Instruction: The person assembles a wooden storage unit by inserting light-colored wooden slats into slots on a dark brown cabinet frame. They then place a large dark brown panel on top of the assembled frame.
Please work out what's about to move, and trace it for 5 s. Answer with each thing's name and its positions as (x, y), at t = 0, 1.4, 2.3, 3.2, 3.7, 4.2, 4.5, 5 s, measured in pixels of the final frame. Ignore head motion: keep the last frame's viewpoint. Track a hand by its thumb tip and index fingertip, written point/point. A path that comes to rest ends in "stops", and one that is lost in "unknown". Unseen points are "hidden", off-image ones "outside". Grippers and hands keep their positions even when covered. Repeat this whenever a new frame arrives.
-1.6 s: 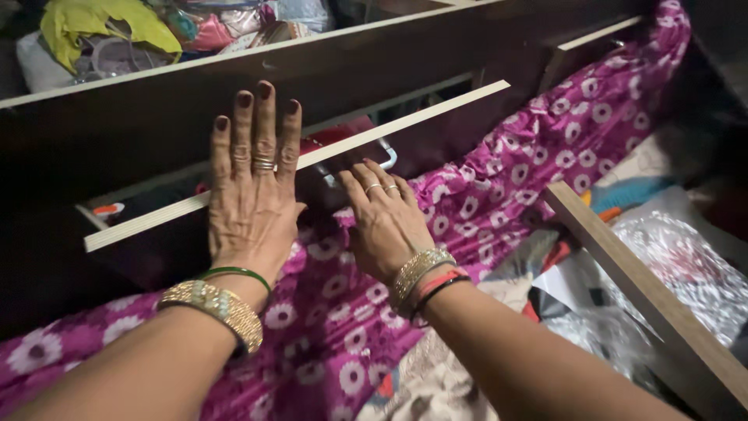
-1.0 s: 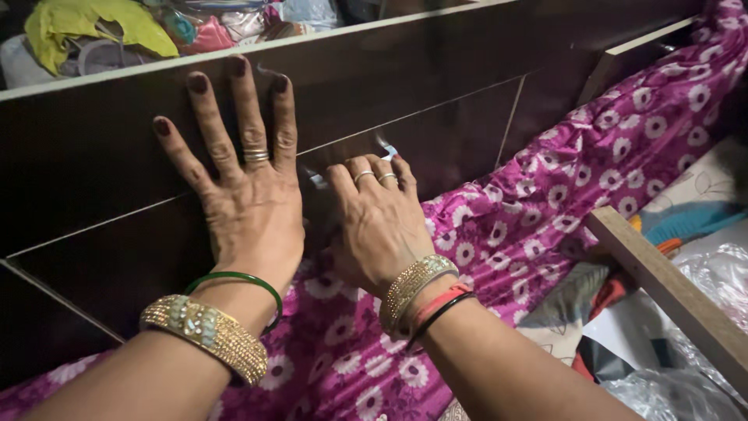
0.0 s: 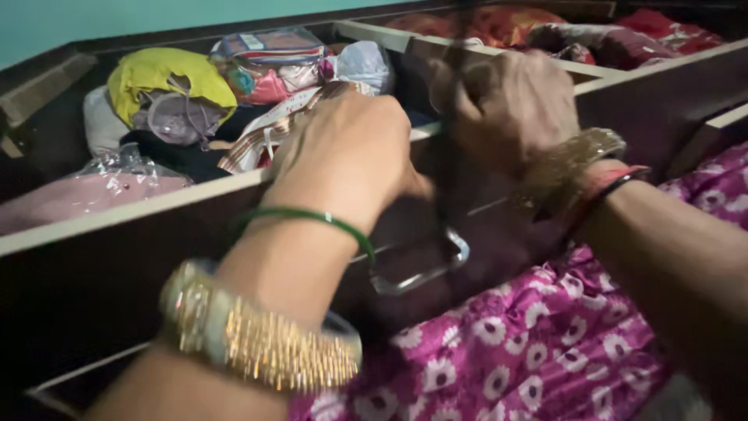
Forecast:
left hand: (421, 195)/(387, 156) (425, 137)/(410, 127) (468, 179)/(425, 93) outside outside unknown
right hand: (437, 70)/(467, 101) (433, 108)/(429, 97) (666, 272)/(687, 205) unknown

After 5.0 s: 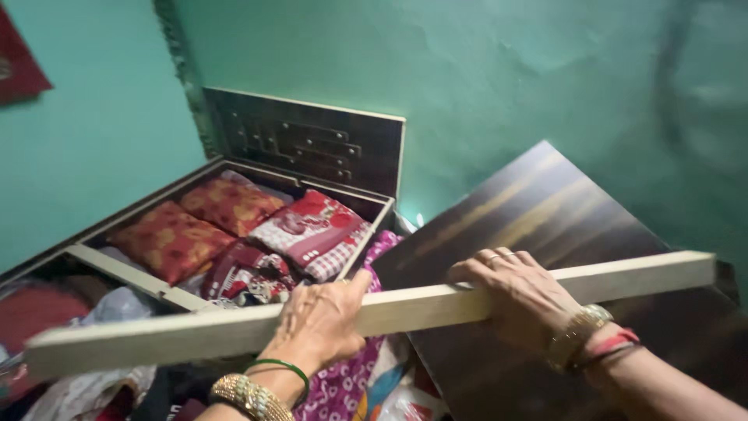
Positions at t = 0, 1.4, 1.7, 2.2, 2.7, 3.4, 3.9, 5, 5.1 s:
light wooden slat: (403, 310) (100, 105) (87, 111) (89, 125) (158, 172) (187, 239) (212, 234) (229, 234) (227, 234)
left hand: (352, 332)/(360, 291) (55, 131)/(59, 115) (68, 147)/(61, 129) (94, 150)/(70, 133) (151, 206)/(140, 189) (187, 257)/(184, 251) (196, 273)/(188, 265) (197, 271)/(196, 259) (201, 269)/(192, 260)
right hand: (487, 323)/(456, 278) (215, 99)/(192, 79) (187, 114)/(176, 90) (186, 121)/(161, 102) (191, 184)/(179, 178) (217, 240)/(208, 238) (235, 230)/(230, 230) (254, 225)/(246, 226) (254, 224)/(246, 227)

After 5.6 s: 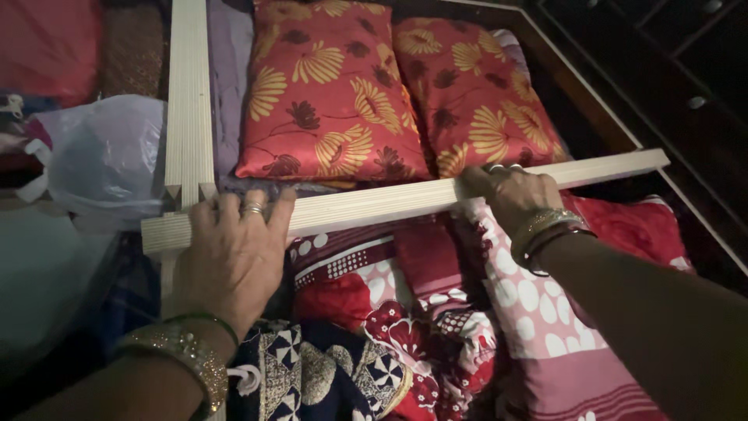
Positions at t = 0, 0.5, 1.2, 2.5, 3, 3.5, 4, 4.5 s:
light wooden slat: (415, 199) (419, 191) (424, 192) (425, 179) (408, 174) (403, 174) (417, 174) (448, 168)
left hand: (282, 229)/(286, 188) (314, 232)/(306, 182) (315, 221)/(305, 181) (186, 246)/(165, 174) (187, 244)/(172, 176) (188, 238)/(170, 184) (181, 259)/(170, 177) (202, 265)/(172, 183)
right hand: (487, 184)/(474, 181) (497, 174)/(486, 173) (478, 201)/(479, 175) (226, 207)/(248, 174) (189, 191)/(241, 163) (178, 198)/(234, 164) (214, 210)/(210, 161) (248, 240)/(220, 173)

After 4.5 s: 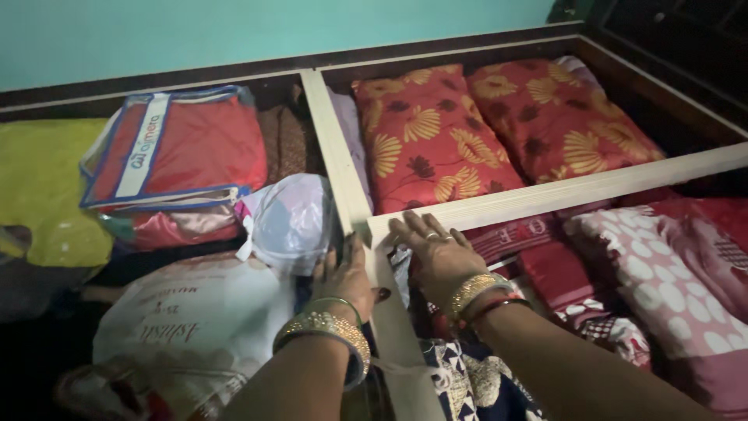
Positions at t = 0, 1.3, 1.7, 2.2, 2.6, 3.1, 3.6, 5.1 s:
light wooden slat: (573, 191) (568, 193) (566, 194) (549, 204) (545, 207) (560, 204) stops
left hand: (380, 293)/(352, 233) (383, 300)/(340, 202) (386, 300)/(342, 205) (390, 299)/(346, 206) (382, 301)/(351, 209) (374, 305)/(377, 265) outside outside
right hand: (422, 268)/(394, 220) (402, 230)/(381, 206) (409, 232)/(392, 218) (417, 256)/(403, 236) (419, 268)/(389, 219) (401, 291)/(388, 258) outside/(484, 412) outside

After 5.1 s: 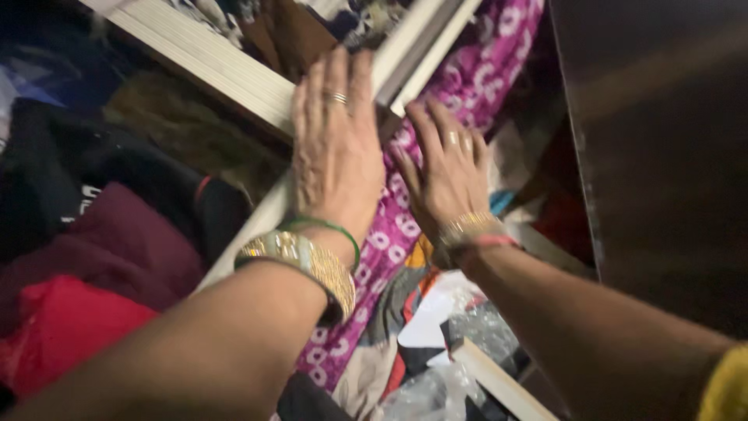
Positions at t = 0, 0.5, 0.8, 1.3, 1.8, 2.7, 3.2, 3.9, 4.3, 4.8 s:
light wooden slat: (514, 389) (514, 389) outside outside outside hidden hidden hidden hidden hidden
left hand: (350, 119)/(358, 47) (507, 383)/(523, 353) outside/(548, 410) outside/(548, 419) outside unknown
right hand: (400, 157)/(417, 109) (565, 419)/(578, 383) outside outside outside outside unknown

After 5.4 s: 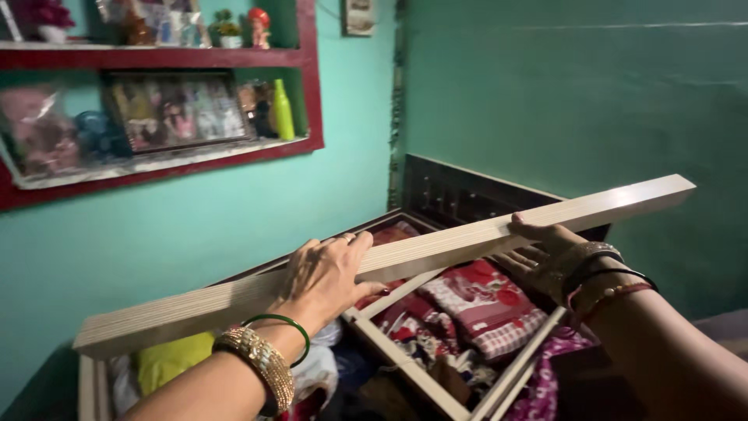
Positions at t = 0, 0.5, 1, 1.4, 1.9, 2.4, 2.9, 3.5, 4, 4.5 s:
light wooden slat: (403, 257) (276, 295) (270, 322) (278, 358) (265, 383) (261, 388) (257, 390) (262, 380) (252, 379) (253, 382)
left hand: (384, 291)/(363, 247) (255, 312)/(245, 282) (238, 341)/(233, 317) (246, 384)/(244, 365) (250, 397)/(246, 381) (243, 408)/(242, 394) (236, 412)/(234, 402) (231, 405)/(233, 395) (218, 398)/(222, 387) (225, 409)/(222, 386)
right hand: (523, 217)/(516, 228) (393, 252)/(386, 259) (337, 282)/(333, 290) (327, 315)/(324, 321) (319, 346)/(317, 352) (305, 355)/(318, 351) (296, 367)/(284, 354) (296, 359)/(288, 353) (286, 356)/(280, 353) (289, 361)/(279, 358)

